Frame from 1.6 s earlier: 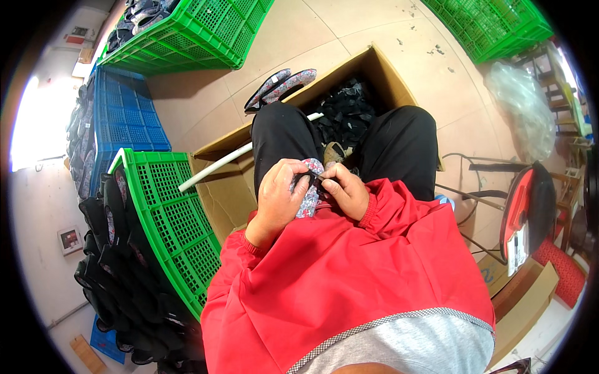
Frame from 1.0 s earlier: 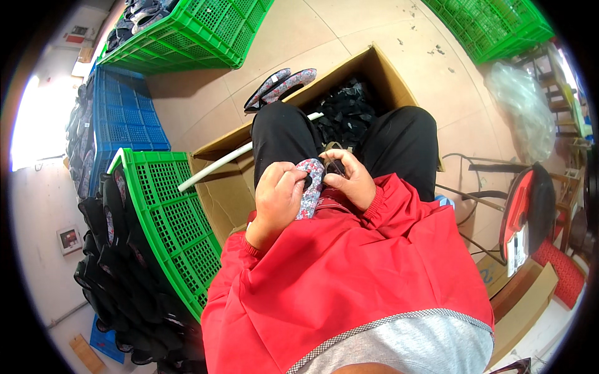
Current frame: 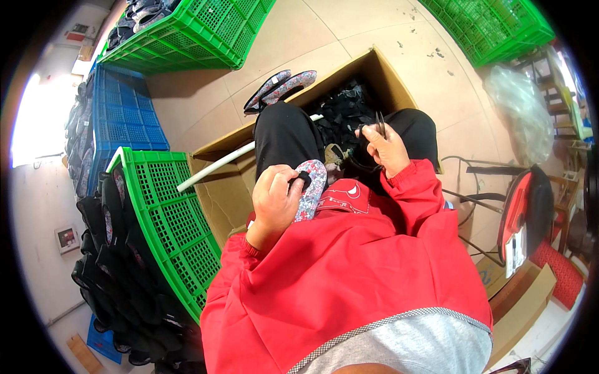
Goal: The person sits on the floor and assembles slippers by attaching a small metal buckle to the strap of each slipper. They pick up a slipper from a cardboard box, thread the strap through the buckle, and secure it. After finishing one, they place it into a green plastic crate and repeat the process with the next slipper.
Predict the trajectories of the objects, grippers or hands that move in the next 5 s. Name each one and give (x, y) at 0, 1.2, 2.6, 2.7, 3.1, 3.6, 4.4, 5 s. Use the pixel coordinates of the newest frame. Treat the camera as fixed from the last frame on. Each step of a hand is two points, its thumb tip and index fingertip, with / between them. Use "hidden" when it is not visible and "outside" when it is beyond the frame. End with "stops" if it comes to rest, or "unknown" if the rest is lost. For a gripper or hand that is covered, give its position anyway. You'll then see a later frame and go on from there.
small dark thread snips: (381, 128) (369, 136) (336, 154) stops
left hand: (299, 181)/(295, 177) (304, 183)/(301, 181) (443, 261)/(507, 229) (466, 246)/(524, 210) unknown
right hand: (365, 130)/(365, 127) (348, 137)/(348, 146) (321, 161)/(311, 157) (319, 163)/(311, 158) (317, 166)/(309, 157) (316, 167)/(308, 158) (314, 168)/(307, 158) (319, 167)/(312, 157)

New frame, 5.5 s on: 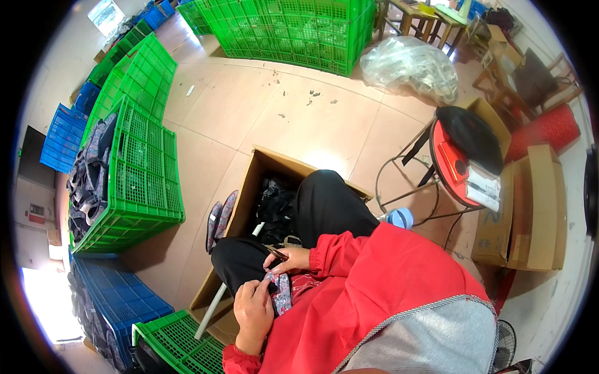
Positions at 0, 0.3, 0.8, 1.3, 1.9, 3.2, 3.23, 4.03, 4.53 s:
small dark thread snips: (278, 253) (278, 254) (278, 254) (277, 255) (282, 254) (282, 282) stops
left hand: (265, 293)/(267, 283) (265, 290)/(267, 281) (268, 290)/(271, 282) (269, 291)/(270, 282) (277, 296)/(279, 286) (274, 296)/(273, 294) stops
right hand: (274, 273)/(266, 267) (273, 273)/(265, 266) (274, 273)/(265, 267) (274, 274)/(264, 267) (279, 271)/(270, 266) (284, 289)/(283, 280) stops

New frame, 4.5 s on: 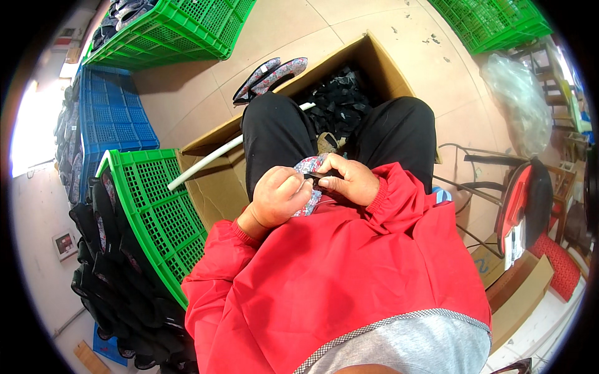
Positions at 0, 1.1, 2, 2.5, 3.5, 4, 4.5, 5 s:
black slipper with floral lining: (310, 189) (308, 189) (308, 190) (311, 195) (310, 166) (312, 176) (325, 217) (278, 190)
small dark thread snips: (323, 175) (327, 173) (327, 173) (323, 165) (331, 101) (339, 125) (343, 163) (330, 146)
left hand: (306, 189)/(309, 186) (302, 181)/(304, 178) (305, 178)/(304, 177) (308, 181)/(306, 183) (305, 119)/(305, 110) (289, 139)/(298, 120) (313, 211)/(325, 200) (221, 177)/(256, 159)
right hand: (319, 182)/(323, 174) (322, 181)/(322, 173) (319, 179)/(322, 172) (313, 170)/(313, 163) (329, 117)/(320, 80) (337, 134)/(321, 116) (346, 193)/(330, 188) (320, 157)/(306, 151)

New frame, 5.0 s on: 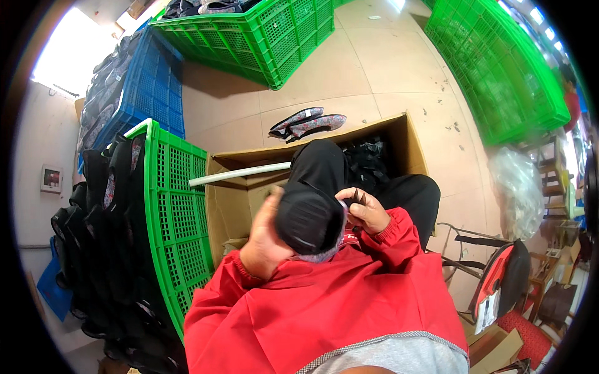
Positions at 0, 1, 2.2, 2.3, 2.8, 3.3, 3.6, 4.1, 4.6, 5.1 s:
black slipper with floral lining: (310, 220) (308, 204) (309, 210) (309, 210) (306, 211) (305, 211) (307, 209) (317, 201) (321, 212) (316, 217)
small dark thread snips: (358, 198) (368, 207) (378, 201) (379, 198) (356, 203) (349, 204) (354, 203) (371, 207) (366, 215) (356, 208)
left hand: (270, 192)/(304, 189) (298, 190)/(296, 182) (340, 193)/(336, 191) (337, 190)/(333, 190) (341, 187)/(338, 187) (344, 185)/(344, 186) (344, 179)/(341, 181) (357, 152)/(358, 146) (352, 204)/(347, 200) (346, 196)/(341, 195)
right hand: (350, 204)/(336, 197) (346, 215)/(348, 200) (356, 211)/(352, 197) (362, 204)/(353, 196) (354, 210)/(348, 198) (346, 210)/(344, 200) (349, 215)/(345, 198) (349, 218)/(350, 198) (344, 226)/(354, 195) (362, 210)/(353, 202)

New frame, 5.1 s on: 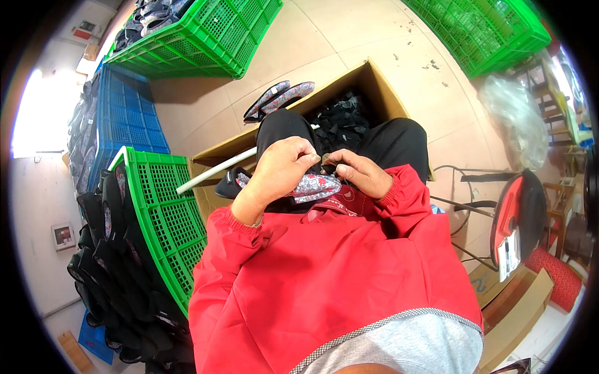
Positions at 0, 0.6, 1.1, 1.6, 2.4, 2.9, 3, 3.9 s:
black slipper with floral lining: (288, 188) (289, 188) (291, 180) (303, 181) (280, 159) (344, 112) (350, 113) (310, 157)
small dark thread snips: (330, 169) (326, 168) (347, 159) (347, 151) (357, 160) (413, 135) (413, 143) (338, 173)
left hand: (313, 158)/(309, 159) (315, 156)/(311, 157) (293, 124)/(296, 91) (289, 197)/(295, 170) (288, 184)/(298, 162) (350, 138)/(345, 119) (350, 123)/(353, 110) (304, 167)/(305, 160)
right hand: (336, 170)/(327, 163) (325, 175)/(319, 165) (328, 166)/(324, 152) (334, 154)/(331, 166) (358, 131)/(330, 146) (388, 128)/(388, 112) (385, 135)/(390, 117) (326, 186)/(324, 172)

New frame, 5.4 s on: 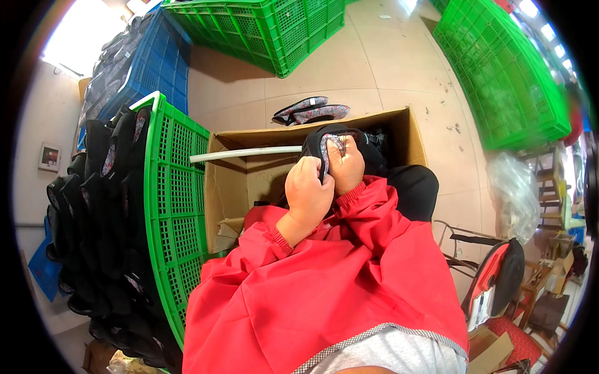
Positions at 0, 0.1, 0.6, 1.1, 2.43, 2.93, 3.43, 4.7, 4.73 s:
black slipper with floral lining: (331, 152) (330, 153) (323, 156) (328, 158) (315, 160) (331, 174) (333, 176) (68, 213) (65, 209)
small dark thread snips: (343, 148) (343, 147) (340, 155) (352, 161) (342, 172) hidden hidden (370, 182) (372, 183)
left hand: (323, 173)/(319, 169) (316, 169)/(314, 163) (313, 166)/(315, 150) (318, 163)/(320, 149) (291, 149)/(294, 144) (289, 155)/(285, 121) (299, 137)/(292, 133) (82, 221)/(77, 209) (83, 224)/(76, 211)
right hand: (329, 140)/(335, 145) (329, 142)/(334, 147) (324, 160)/(323, 157) (350, 173)/(349, 151) (338, 181)/(335, 163) (349, 192)/(339, 189) (377, 170)/(363, 167) (373, 176)/(371, 170) (371, 176)/(369, 171)

